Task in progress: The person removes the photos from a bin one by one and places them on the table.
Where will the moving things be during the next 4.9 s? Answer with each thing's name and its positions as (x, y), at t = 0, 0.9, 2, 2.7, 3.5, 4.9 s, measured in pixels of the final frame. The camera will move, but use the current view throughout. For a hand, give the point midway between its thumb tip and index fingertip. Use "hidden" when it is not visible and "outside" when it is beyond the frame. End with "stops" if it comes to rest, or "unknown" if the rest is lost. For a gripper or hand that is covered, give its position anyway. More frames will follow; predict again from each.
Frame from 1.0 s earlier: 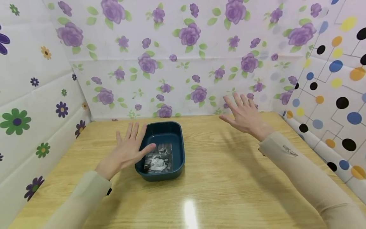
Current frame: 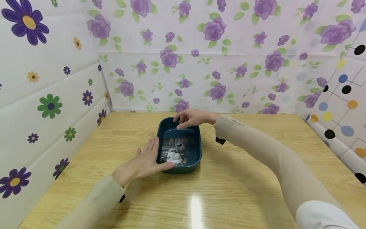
black-and-white photo of a figure in a white dress: (174, 151) (174, 152) (175, 143) (219, 128) (221, 136) (220, 137)
right hand: (174, 124) (174, 141) (173, 128) (217, 116) (215, 123) (171, 141)

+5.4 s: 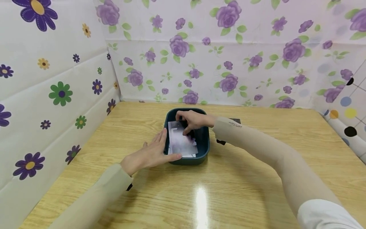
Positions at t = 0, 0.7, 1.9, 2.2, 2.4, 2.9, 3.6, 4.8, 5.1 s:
dark purple portrait photo: (182, 139) (217, 114) (261, 133) stops
black-and-white close-up portrait photo: hidden (183, 143) (183, 143) (183, 143) (183, 143) (183, 143) (182, 143) (202, 120) (250, 120)
right hand: (177, 127) (214, 104) (251, 123) (230, 111) (210, 108) (180, 123) (181, 133) (201, 108) (245, 109)

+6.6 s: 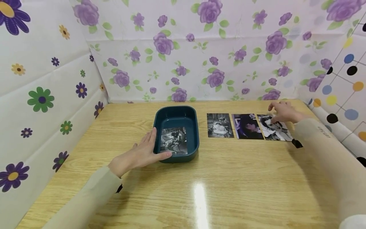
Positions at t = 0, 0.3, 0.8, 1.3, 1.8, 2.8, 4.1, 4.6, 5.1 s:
dark black-and-white scene photo: (174, 141) (174, 141) (174, 141) (174, 141) (173, 141) (183, 113) hidden (305, 128) (304, 131)
right hand: (265, 114) (248, 103) (192, 104) (170, 128) (172, 134) (186, 101) unknown

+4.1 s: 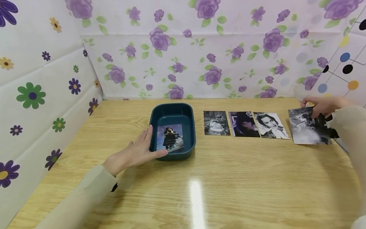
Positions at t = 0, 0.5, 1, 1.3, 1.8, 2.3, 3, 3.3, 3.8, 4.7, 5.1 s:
blue photo of a figure in a dark dress: (170, 138) (170, 138) (170, 138) (170, 138) (170, 138) (170, 138) (170, 138) (169, 137) (170, 129) (221, 155) (222, 157)

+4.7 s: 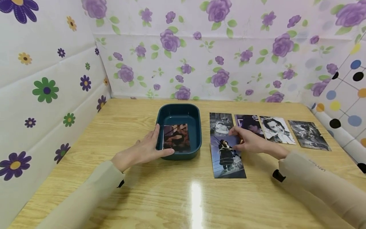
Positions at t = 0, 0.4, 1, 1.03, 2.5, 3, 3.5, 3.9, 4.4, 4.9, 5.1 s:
dark reddish-brown photo: (177, 138) (177, 138) (177, 138) (177, 138) (175, 137) (174, 131) (204, 119) (253, 147) (260, 159) (257, 164) (257, 164)
right hand: (227, 141) (227, 144) (197, 114) (193, 114) (178, 129) (176, 118) (209, 107) (251, 132) (257, 145) (252, 141) (233, 127)

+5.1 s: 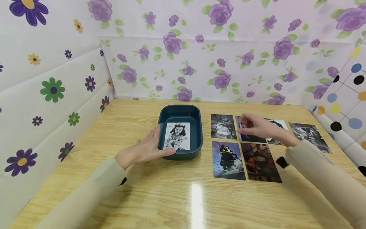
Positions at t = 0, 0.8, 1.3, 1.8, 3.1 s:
white photo of a woman with long dark hair: (177, 136) (177, 136) (177, 136) (176, 135) (255, 135)
right hand: (233, 128) (178, 128) (180, 130) (178, 128) (248, 121)

